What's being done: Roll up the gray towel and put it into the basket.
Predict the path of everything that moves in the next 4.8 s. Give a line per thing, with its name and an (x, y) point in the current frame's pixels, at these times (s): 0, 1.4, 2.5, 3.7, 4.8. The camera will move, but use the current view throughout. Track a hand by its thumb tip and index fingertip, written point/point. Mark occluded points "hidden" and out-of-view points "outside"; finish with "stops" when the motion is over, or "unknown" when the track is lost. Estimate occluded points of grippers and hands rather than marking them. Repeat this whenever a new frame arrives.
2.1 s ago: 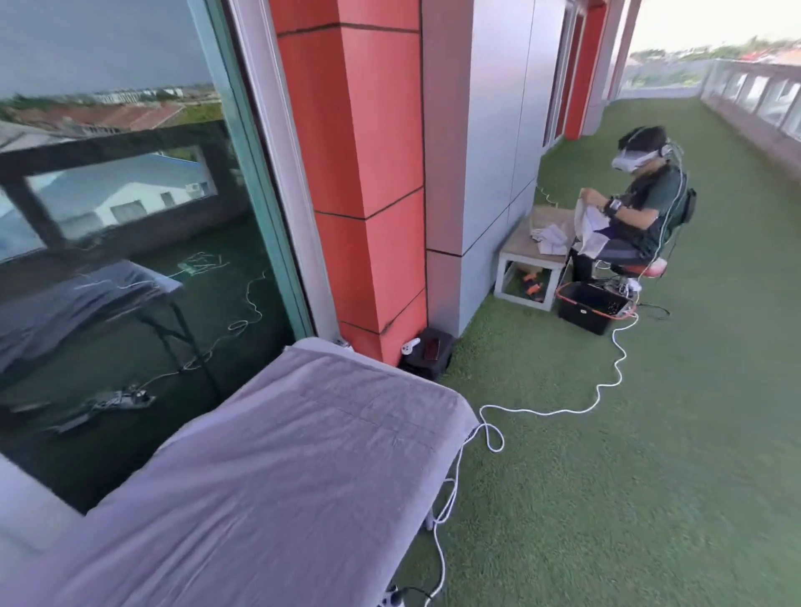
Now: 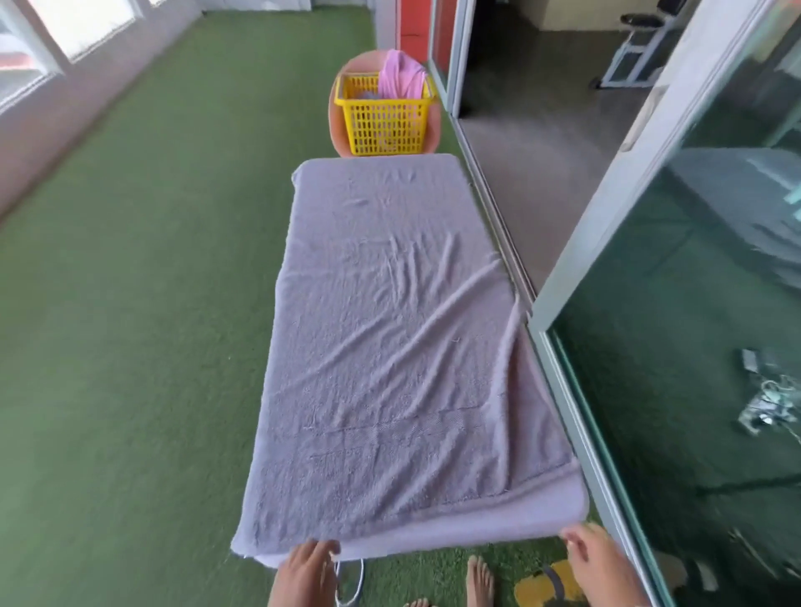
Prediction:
gray towel: (400, 319) (413, 311) (410, 303) stops

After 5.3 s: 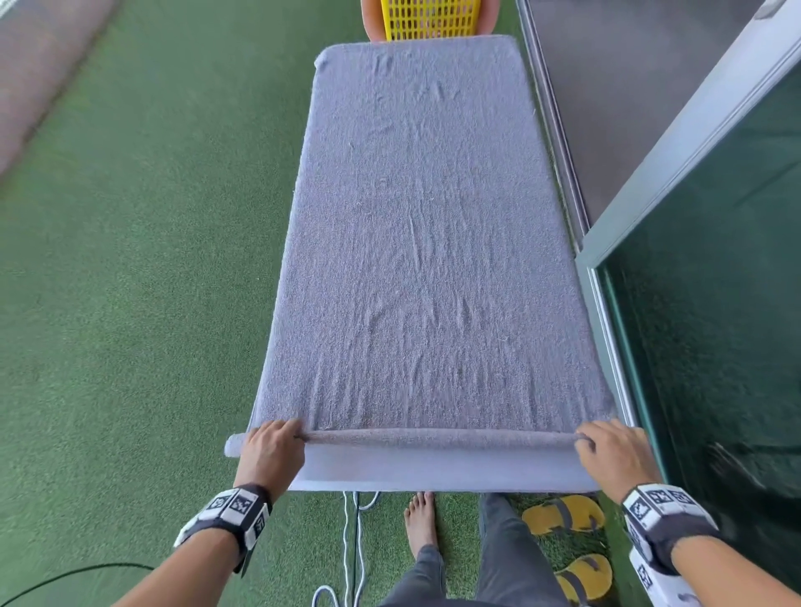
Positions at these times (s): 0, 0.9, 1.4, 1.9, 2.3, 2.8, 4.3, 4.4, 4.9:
gray towel: (428, 232) (433, 227) (431, 226) (431, 222) (429, 239) (428, 232) (428, 230) (428, 232) (432, 276)
left hand: (285, 446)/(295, 443) (292, 440)/(304, 413) (295, 443)/(306, 436) (296, 441)/(313, 417) (301, 429)/(305, 424) (302, 445)/(309, 429) (314, 435)/(318, 401) (315, 435)/(321, 407) (302, 504)/(315, 469)
right hand: (584, 443)/(578, 437) (581, 440)/(574, 429) (579, 437)/(566, 421) (569, 444)/(562, 421) (571, 420)/(568, 428) (570, 436)/(560, 416) (567, 423)/(558, 391) (566, 431)/(559, 399) (576, 488)/(567, 457)

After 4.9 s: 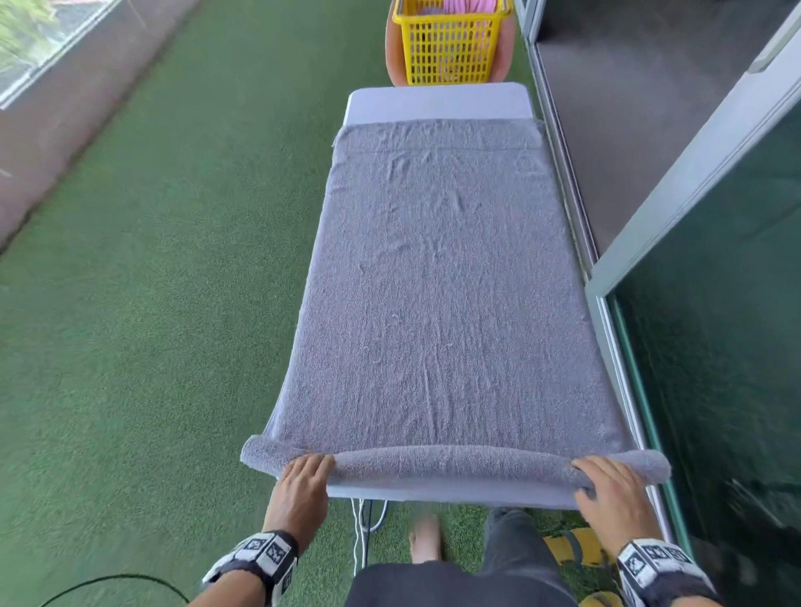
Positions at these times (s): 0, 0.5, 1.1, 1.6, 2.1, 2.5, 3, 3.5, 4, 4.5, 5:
gray towel: (448, 294) (450, 299) (450, 299) (446, 296) (447, 285) (448, 277) (447, 275) (449, 296) (450, 293) (450, 307) (449, 299)
left hand: (317, 507)/(332, 473) (315, 459)/(324, 449) (322, 479)/(331, 466) (315, 455)/(331, 444) (315, 453)/(332, 446) (321, 429)/(338, 414) (322, 427)/(343, 412) (310, 441)/(333, 424) (327, 455)/(341, 427) (345, 472)/(355, 458) (341, 442)/(352, 428)
right hand: (585, 504)/(576, 474) (589, 468)/(575, 456) (579, 479)/(568, 455) (590, 464)/(576, 456) (577, 450)/(562, 432) (581, 446)/(566, 426) (573, 441)/(559, 418) (563, 438)/(550, 421) (572, 480)/(560, 438) (578, 462)/(565, 448) (577, 459)/(567, 432)

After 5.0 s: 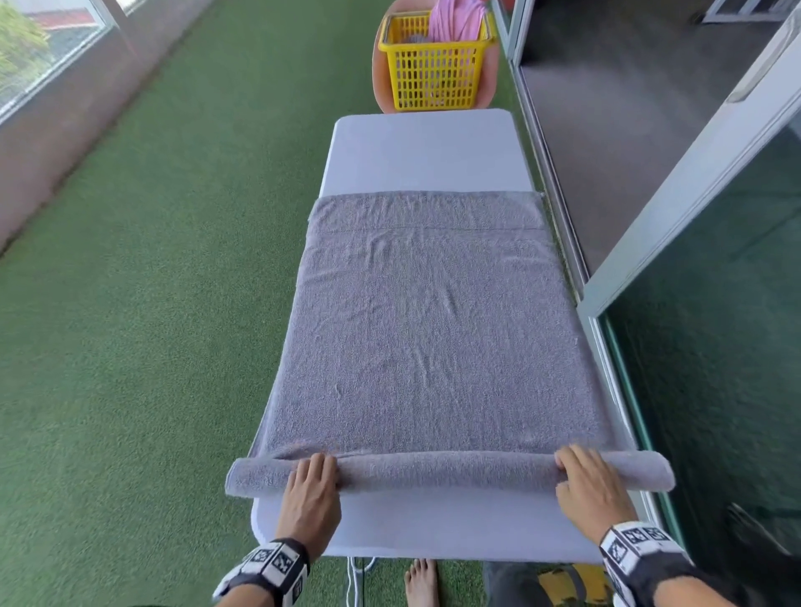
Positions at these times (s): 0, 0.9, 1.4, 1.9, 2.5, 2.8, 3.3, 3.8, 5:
gray towel: (437, 338) (436, 346) (437, 343) (439, 354) (440, 376) (440, 373) (442, 392) stops
left hand: (324, 497)/(335, 481) (329, 491)/(332, 470) (327, 455)/(331, 457) (329, 527)/(333, 483) (336, 501)/(336, 488) (339, 515)/(331, 465) (321, 489)/(331, 450) (335, 491)/(341, 485) (329, 449)/(339, 436)
right hand: (576, 510)/(563, 482) (568, 492)/(554, 467) (555, 452)/(544, 444) (567, 521)/(555, 477) (558, 490)/(547, 466) (547, 495)/(540, 448) (564, 482)/(555, 450) (567, 493)/(550, 474) (563, 458)/(551, 449)

